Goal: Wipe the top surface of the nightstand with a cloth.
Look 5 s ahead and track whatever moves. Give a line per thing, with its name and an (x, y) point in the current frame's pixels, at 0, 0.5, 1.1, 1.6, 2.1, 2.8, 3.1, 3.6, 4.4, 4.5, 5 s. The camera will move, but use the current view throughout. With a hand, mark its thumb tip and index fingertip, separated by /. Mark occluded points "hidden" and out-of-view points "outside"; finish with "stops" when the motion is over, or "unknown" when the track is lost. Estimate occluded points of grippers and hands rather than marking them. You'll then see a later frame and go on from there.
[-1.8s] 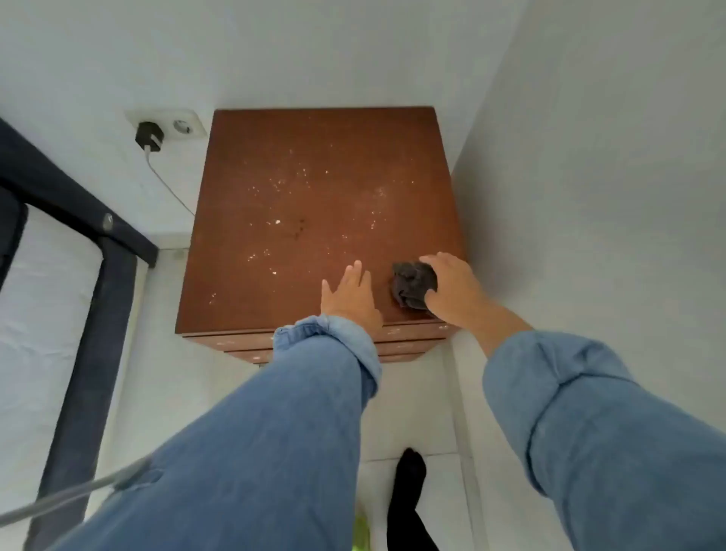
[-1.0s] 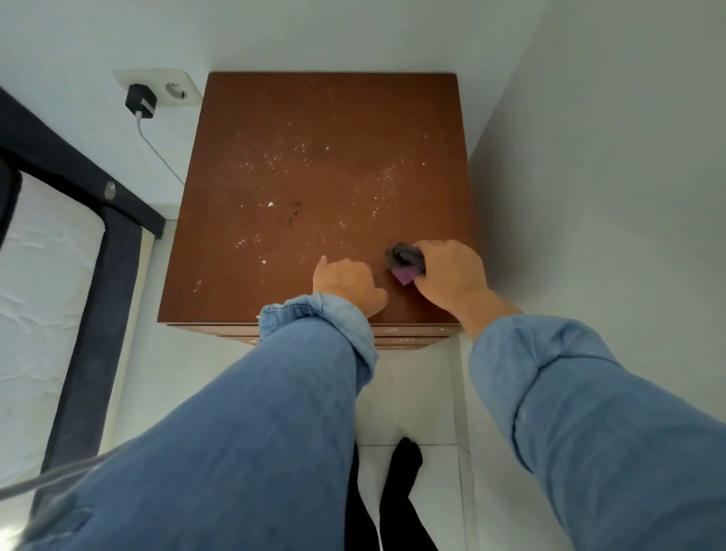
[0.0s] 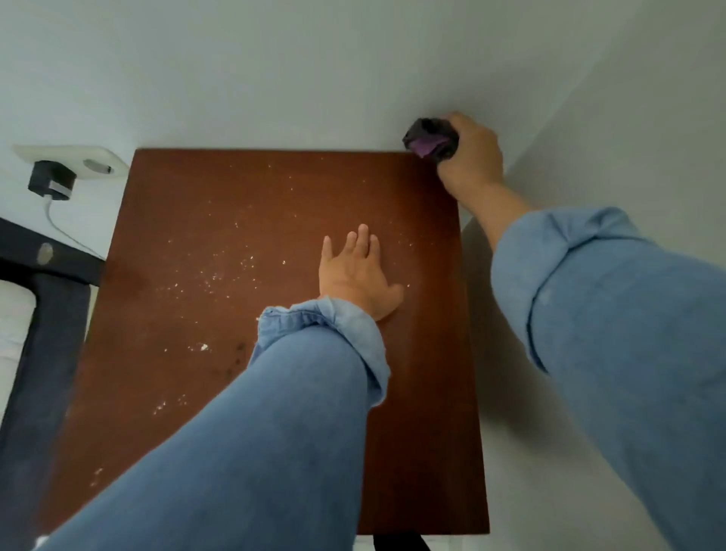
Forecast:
dark gray and purple cloth: (432, 139) (417, 193) (423, 369) (423, 258) (371, 153) (383, 376) (404, 410) (342, 156) (328, 297) (330, 335) (341, 436)
left hand: (398, 281)/(375, 231) (394, 272)/(375, 229) (387, 280)/(372, 234) (360, 266)/(352, 226) (360, 263)/(350, 224) (349, 264)/(347, 228) (337, 251)/(335, 219) (303, 277)/(290, 231) (296, 276)/(284, 231) stops
right hand: (439, 152)/(435, 128) (427, 195)/(418, 180) (445, 370)/(423, 341) (415, 260)/(407, 238) (382, 156)/(382, 154) (405, 375)/(384, 359) (400, 419)/(388, 395) (352, 163)/(344, 161) (346, 294)/(328, 285) (348, 332)/(327, 319) (344, 435)/(339, 417)

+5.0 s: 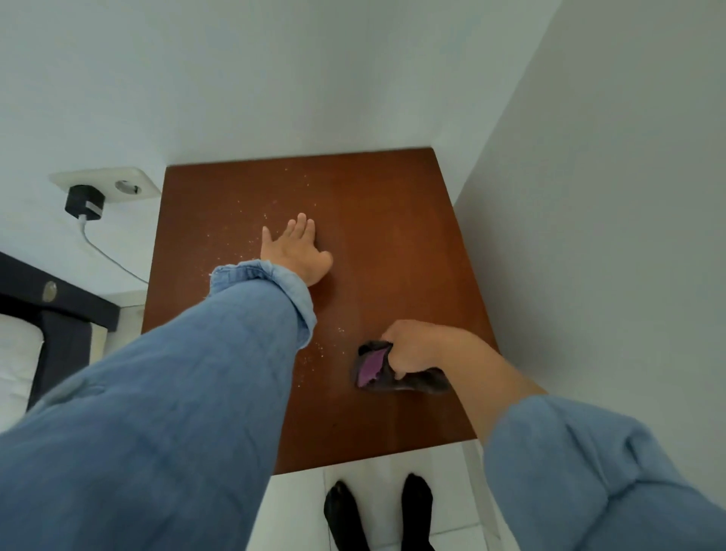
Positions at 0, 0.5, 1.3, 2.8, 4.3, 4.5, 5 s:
dark gray and purple cloth: (388, 369) (339, 216) (307, 227) (271, 148) (267, 347) (240, 259) (231, 153)
left hand: (325, 250)/(310, 218) (280, 279)/(269, 243) (276, 284)/(267, 246) (245, 308)/(234, 269) (199, 320)/(195, 286) stops
right hand: (392, 365)/(382, 357) (336, 214)/(328, 203) (320, 220)/(298, 212) (273, 159)/(275, 145) (275, 357)/(262, 341) (245, 267)/(229, 243) (233, 158)/(233, 152)

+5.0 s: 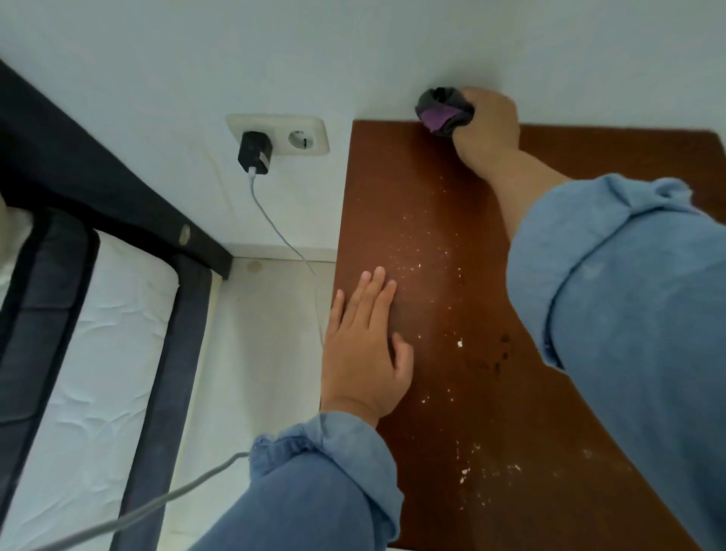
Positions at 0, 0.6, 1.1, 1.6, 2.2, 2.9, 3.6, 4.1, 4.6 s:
dark gray and purple cloth: (445, 111) (437, 248) (447, 424) (429, 235) (368, 122) (360, 295) (361, 285) (349, 356) (388, 519)
left hand: (399, 331)/(393, 278) (392, 334)/(390, 279) (392, 343)/(387, 283) (345, 330)/(325, 293) (342, 332)/(324, 290) (337, 330)/(324, 293) (330, 366)/(334, 328) (363, 527)/(314, 438) (352, 533)/(324, 481)
right hand: (449, 119)/(443, 110) (441, 254)/(430, 233) (459, 440)/(438, 420) (434, 244)/(419, 218) (382, 130)/(372, 124) (385, 301)/(356, 275) (371, 296)/(352, 268) (372, 360)/(344, 329) (399, 532)/(369, 492)

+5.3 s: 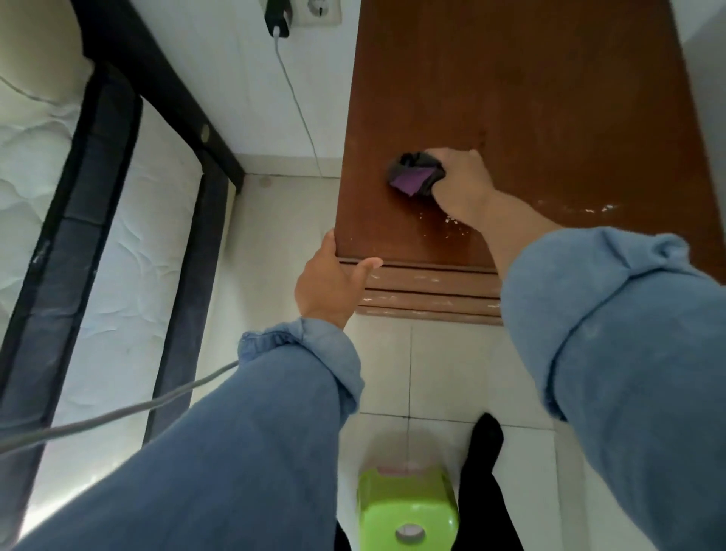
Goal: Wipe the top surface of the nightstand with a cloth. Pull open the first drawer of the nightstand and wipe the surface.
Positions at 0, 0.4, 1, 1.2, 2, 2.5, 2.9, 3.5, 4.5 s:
dark gray and purple cloth: (415, 175) (448, 263) outside outside (599, 207) (506, 204) (346, 231) (471, 295) (639, 314)
left hand: (376, 252)/(344, 230) (377, 272)/(343, 229) (507, 312)/(530, 253) (508, 321)/(528, 256) (445, 295)/(427, 236) (358, 279)/(345, 240) (336, 311)/(333, 258) (373, 301)/(357, 262) (365, 286)/(341, 245)
right hand: (440, 174)/(415, 156) (456, 265)/(433, 253) (717, 196)/(723, 180) (717, 215)/(720, 211) (602, 225)/(609, 200) (512, 221)/(521, 195) (360, 242)/(354, 219) (470, 304)/(474, 282) (643, 324)/(698, 295)

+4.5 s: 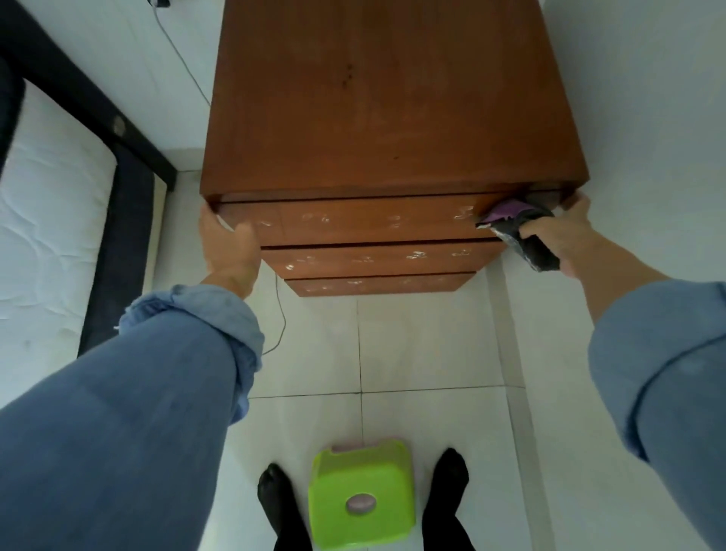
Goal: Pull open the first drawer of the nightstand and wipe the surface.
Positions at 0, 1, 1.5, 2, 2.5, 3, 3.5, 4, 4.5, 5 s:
dark gray and purple cloth: (520, 227) (579, 257) (442, 245) (392, 243) (246, 254) (230, 234) (240, 228) (245, 222) (243, 224) (252, 246)
wooden drawer with keyhole lock: (388, 219) (388, 269) (394, 267) (382, 265) (395, 265) (397, 246) (386, 227) stops
left hand: (249, 229)/(224, 193) (348, 294)/(328, 220) (380, 306)/(364, 241) (241, 276)/(211, 253) (191, 264)/(217, 261) (198, 250)/(218, 226) (188, 218)/(207, 201) (193, 211)/(219, 211) (210, 214)/(228, 211) (232, 246)/(247, 237)
right hand: (519, 233)/(567, 201) (580, 259)/(586, 237) (444, 261)/(451, 225) (394, 259)/(398, 226) (253, 266)/(249, 232) (235, 242)/(232, 206) (253, 237)/(231, 215) (254, 223)/(232, 204) (250, 226)/(231, 208) (268, 248)/(245, 235)

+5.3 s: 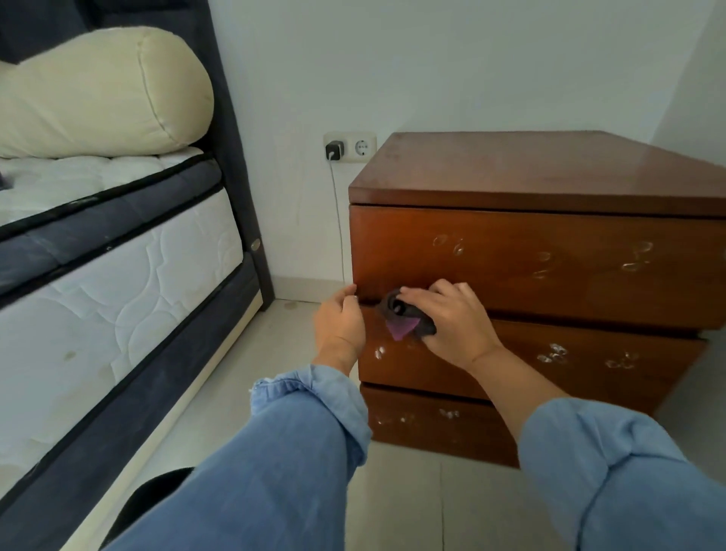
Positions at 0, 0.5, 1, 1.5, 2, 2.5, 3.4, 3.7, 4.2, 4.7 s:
dark gray and purple cloth: (405, 316) (431, 245) (463, 307) (491, 303) (574, 240) (559, 332) (624, 340) outside (713, 303) (603, 242)
left hand: (350, 294)/(358, 285) (410, 349)/(409, 302) (426, 349)/(426, 298) (456, 355)/(457, 301) (519, 357)/(513, 302) (524, 365)/(514, 305) (571, 378)/(559, 312) (595, 375)/(587, 312) (603, 383)/(588, 314) (514, 361)/(518, 303)
right hand: (420, 326)/(403, 292) (463, 254)/(442, 226) (492, 317)/(468, 289) (528, 310)/(504, 287) (605, 251)/(591, 215) (600, 352)/(568, 318) (657, 353)/(628, 323) outside outside/(718, 294) (635, 254)/(618, 220)

